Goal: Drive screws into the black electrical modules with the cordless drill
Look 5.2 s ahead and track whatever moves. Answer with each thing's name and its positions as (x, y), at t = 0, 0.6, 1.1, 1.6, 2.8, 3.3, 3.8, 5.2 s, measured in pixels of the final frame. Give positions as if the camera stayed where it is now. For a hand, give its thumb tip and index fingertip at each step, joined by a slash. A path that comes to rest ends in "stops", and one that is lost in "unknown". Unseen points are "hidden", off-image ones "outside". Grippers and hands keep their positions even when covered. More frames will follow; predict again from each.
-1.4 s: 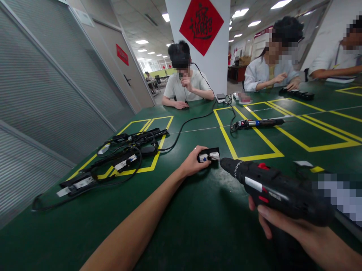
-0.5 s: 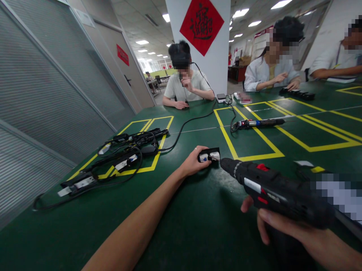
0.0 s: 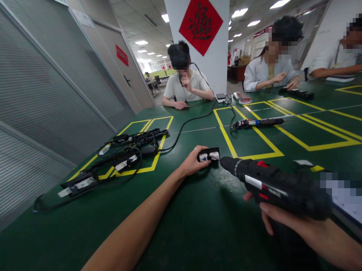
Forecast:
black and red cordless drill: (278, 190) (271, 195) (276, 197) (276, 196) (277, 195) (279, 193) (276, 194) (275, 196)
right hand: (262, 203)/(252, 202) (255, 209)/(258, 221) (256, 207)/(255, 211) (259, 207)/(252, 209) (261, 209)/(252, 211) (261, 203)/(253, 208) (261, 205)/(254, 211) (260, 208)/(256, 214)

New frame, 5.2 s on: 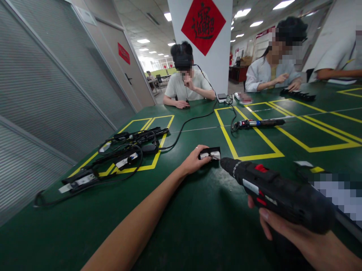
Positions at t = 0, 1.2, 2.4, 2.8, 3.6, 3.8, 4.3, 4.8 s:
right hand: (261, 207)/(257, 213) (259, 206)/(253, 207) (259, 205)/(258, 220) (259, 210)/(261, 226) (255, 205)/(252, 210) (258, 204)/(255, 215) (259, 204)/(254, 211) (258, 206)/(257, 220)

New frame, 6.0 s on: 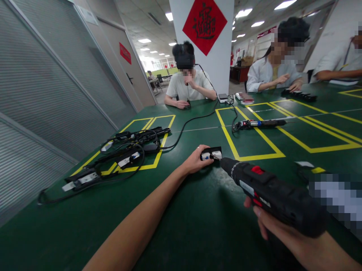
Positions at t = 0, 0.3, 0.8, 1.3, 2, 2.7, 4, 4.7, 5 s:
right hand: (257, 207)/(264, 233) (259, 203)/(251, 202) (260, 208)/(260, 220) (258, 207)/(259, 218) (257, 207)/(260, 221) (255, 204)/(263, 222) (259, 208)/(250, 197) stops

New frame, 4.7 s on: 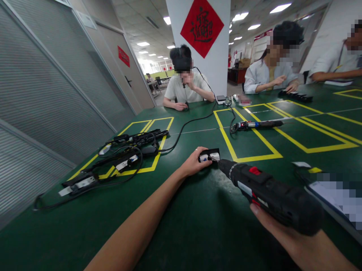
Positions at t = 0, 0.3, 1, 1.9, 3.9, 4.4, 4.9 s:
black and red cordless drill: (270, 197) (270, 197) (270, 197) (271, 198) hidden hidden (264, 203)

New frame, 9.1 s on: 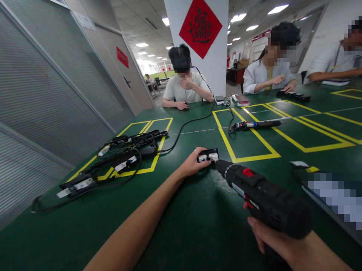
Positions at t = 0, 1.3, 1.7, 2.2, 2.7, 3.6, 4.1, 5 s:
right hand: (254, 206)/(247, 194) (250, 225)/(260, 249) (252, 219)/(263, 247) (250, 219)/(259, 242) (250, 217)/(242, 210) (250, 214)/(245, 213) (250, 218)/(266, 248) (248, 215)/(249, 227)

